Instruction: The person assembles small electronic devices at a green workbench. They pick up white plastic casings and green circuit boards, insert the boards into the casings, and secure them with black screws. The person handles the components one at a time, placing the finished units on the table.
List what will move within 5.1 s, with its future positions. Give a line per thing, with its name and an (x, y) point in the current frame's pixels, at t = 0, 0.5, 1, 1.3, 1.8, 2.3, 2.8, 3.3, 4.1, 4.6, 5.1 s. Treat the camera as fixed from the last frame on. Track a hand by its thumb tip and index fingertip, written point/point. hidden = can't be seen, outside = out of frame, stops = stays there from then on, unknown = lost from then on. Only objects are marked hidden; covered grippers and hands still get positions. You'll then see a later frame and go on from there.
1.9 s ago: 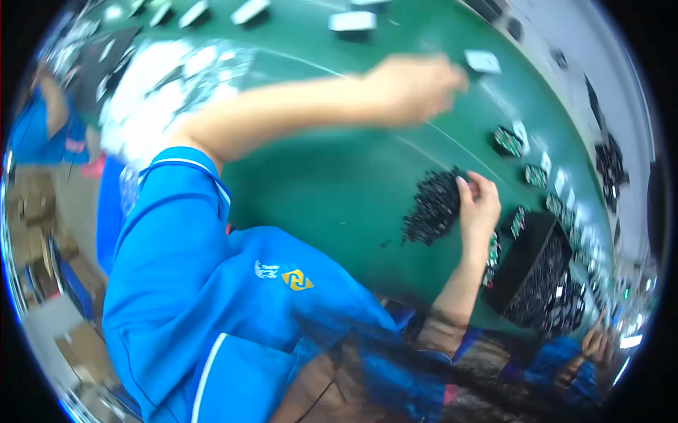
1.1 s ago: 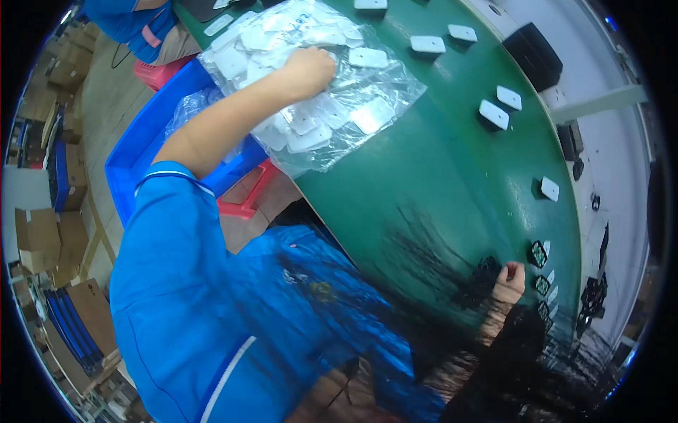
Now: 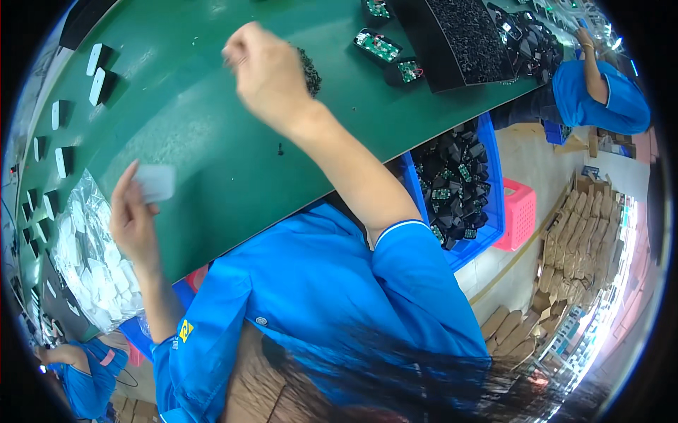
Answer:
white plastic cover: (154, 183) (203, 181) (219, 183) (207, 168) (203, 160) (204, 149) (199, 161) (214, 166) (206, 172) (199, 176) (168, 137)
small black plastic piece: hidden hidden hidden (208, 148) (209, 144) (208, 156) (204, 163) hidden hidden (197, 175) (185, 159)
left hand: (134, 186)/(132, 166) (193, 168)/(187, 141) (206, 169)/(203, 149) (188, 165)/(188, 156) (186, 170)/(178, 142) (189, 171)/(194, 162) (186, 176)/(189, 174) (197, 180)/(200, 180) (187, 183)/(192, 182) (169, 187)/(175, 174) (151, 127)/(153, 123)
right hand: (230, 52)/(234, 52) (195, 153)/(192, 124) (203, 154)/(206, 126) (201, 154)/(202, 145) (202, 157)/(207, 150) (202, 165)/(210, 164) (201, 164)/(200, 135) (207, 174)/(213, 161) (197, 179)/(196, 165) (191, 183)/(190, 164) (258, 62)/(255, 54)

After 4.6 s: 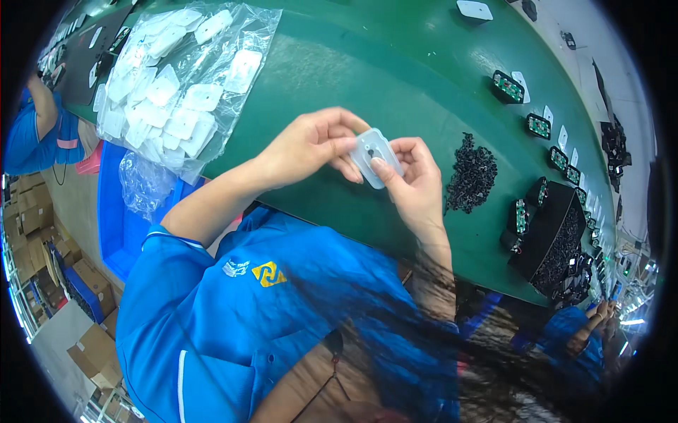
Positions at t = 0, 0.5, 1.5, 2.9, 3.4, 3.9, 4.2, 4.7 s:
white plastic cover: (375, 159) (362, 88) (375, 97) stops
white plastic cover: hidden hidden hidden (402, 161) (389, 186) (424, 157) stops
small black plastic piece: (371, 153) (373, 131) (377, 92) stops
small black plastic piece: hidden hidden hidden (415, 158) (408, 174) (424, 163) (415, 162) hidden
left hand: (355, 140)/(367, 136) (366, 67)/(370, 67) (188, 40)/(187, 37) (392, 142)/(397, 124) (391, 160)/(405, 142) (400, 170)/(410, 162) (402, 172)/(413, 162) (410, 176)/(413, 168)
right hand: (373, 161)/(384, 147) (471, 141)/(476, 135) (492, 142)/(494, 144) (420, 166)/(427, 167) (418, 180)/(426, 175) (429, 170)/(437, 170) (422, 173)/(432, 173) (420, 171)/(431, 174)

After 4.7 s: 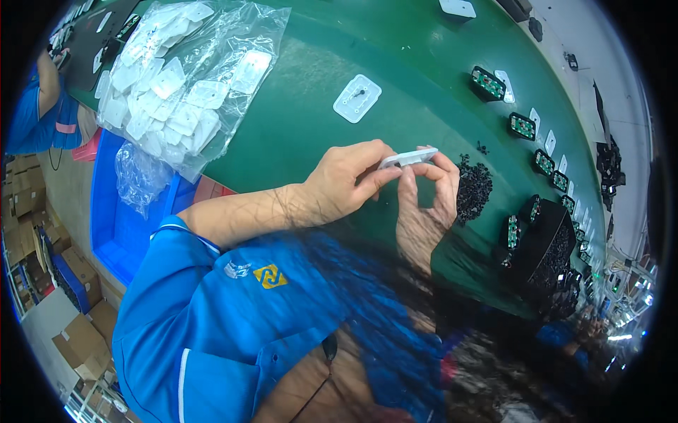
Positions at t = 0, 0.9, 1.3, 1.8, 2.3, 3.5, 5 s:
white plastic cover: (408, 159) (402, 175) (385, 145) (329, 73) (353, 84) stops
small black plastic piece: hidden hidden (381, 142) (369, 109) (358, 80) stops
left hand: (389, 174)/(393, 167) (390, 180)/(388, 177) (355, 132)/(361, 124) (324, 55)/(345, 53) (212, 18)/(220, 10) (173, 87)/(157, 79) (191, 74)/(187, 62)
right hand: (400, 169)/(410, 173) (401, 180)/(409, 172) (379, 155)/(396, 135) (457, 159)/(454, 148) (507, 198)/(500, 185) (492, 162)/(500, 156) (486, 164)/(486, 159)

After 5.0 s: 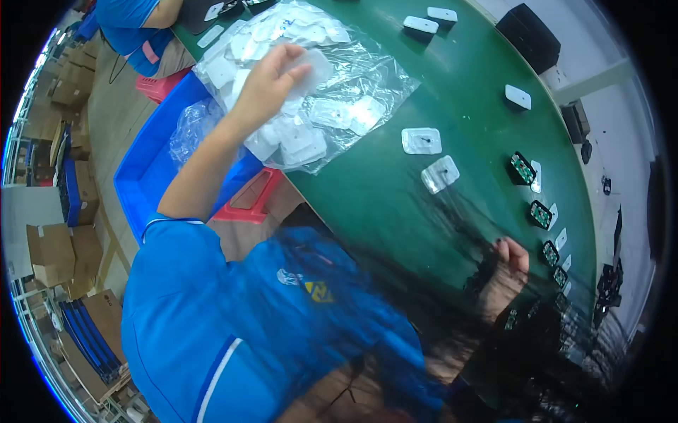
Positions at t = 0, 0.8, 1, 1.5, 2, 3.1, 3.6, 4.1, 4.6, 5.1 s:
white plastic cover: (307, 72) (440, 236) (441, 233) (432, 229) (437, 243) (451, 243) (449, 246) (432, 119) (438, 139) (438, 139)
small black plastic piece: (495, 245) (450, 236) (454, 236) (455, 238) (459, 237) (446, 247) (445, 243) (433, 114) (441, 136) (441, 136)
left hand: (309, 69)/(307, 59) (442, 237)/(451, 232) (440, 229)/(455, 221) (433, 223)/(432, 216) (440, 250)/(440, 244) (437, 245)/(439, 243) (442, 237)/(444, 237) (439, 101)/(442, 102) (391, 68)/(394, 63) (330, 122)/(342, 124)
right hand: (503, 244)/(505, 240) (451, 240)/(456, 240) (459, 243)/(462, 244) (455, 248)/(462, 247) (461, 246)/(466, 245) (453, 252)/(476, 246) (450, 248)/(458, 252) (496, 254)/(495, 247) (515, 282)/(512, 274) (509, 284)/(505, 276)

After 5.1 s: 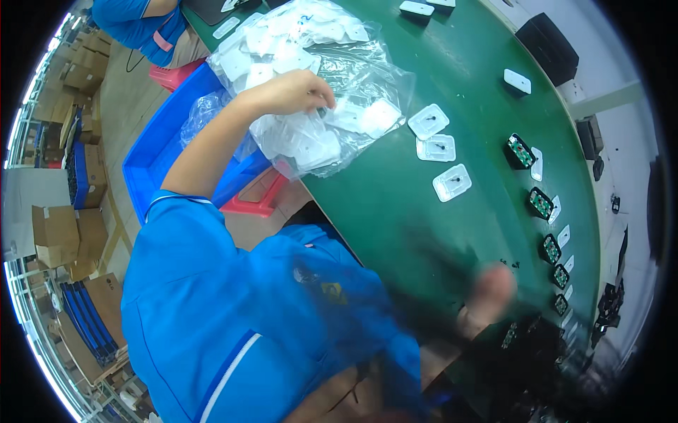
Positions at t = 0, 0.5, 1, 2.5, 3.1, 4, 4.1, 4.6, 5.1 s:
white plastic cover: hidden hidden hidden (459, 273) (476, 254) (473, 251) (471, 251) (462, 260) (401, 214)
small black plastic piece: hidden hidden hidden (475, 260) (476, 259) (469, 253) (468, 253) (438, 230) (407, 207)
left hand: (319, 107)/(330, 108) (341, 125)/(355, 96) (284, 26)/(289, 19) (459, 255)/(466, 255) (456, 246)/(460, 242) (457, 253)/(456, 249) (455, 250)/(453, 247) (447, 255)/(450, 252) (400, 196)/(409, 197)
right hand: (504, 272)/(500, 264) (503, 270)/(498, 263) (516, 291)/(518, 288) (468, 263)/(471, 262) (471, 262)/(476, 264) (456, 260)/(463, 264) (463, 263)/(479, 264) (452, 260)/(459, 266) (467, 254)/(477, 241)

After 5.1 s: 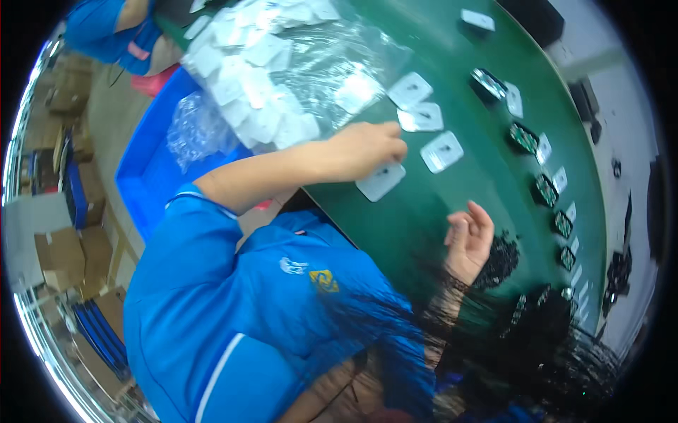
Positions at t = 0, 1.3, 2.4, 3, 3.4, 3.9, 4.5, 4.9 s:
white plastic cover: (380, 180) (405, 199) stops
white plastic cover: hidden (364, 119) (458, 234) (470, 232) (469, 238) (464, 242) (465, 241) (446, 240)
small black plastic piece: (385, 172) (406, 193) (406, 193) (406, 193) (406, 193) (406, 193) hidden hidden
small black plastic piece: hidden hidden (466, 238) (464, 230) (465, 231) (466, 233) (467, 234) (451, 235)
left hand: (384, 160)/(393, 160) (364, 114)/(370, 95) (456, 235)/(466, 231) (459, 227)/(460, 226) (455, 244)/(461, 235) (459, 245)/(458, 240) (465, 218)/(467, 219) (462, 225)/(468, 222)
right hand: (458, 218)/(470, 203) (522, 244)/(528, 242) (467, 247)/(467, 241) (463, 244)/(468, 244) (461, 241)/(466, 249) (460, 248)/(472, 243) (470, 249)/(484, 239) (542, 235)/(543, 231)

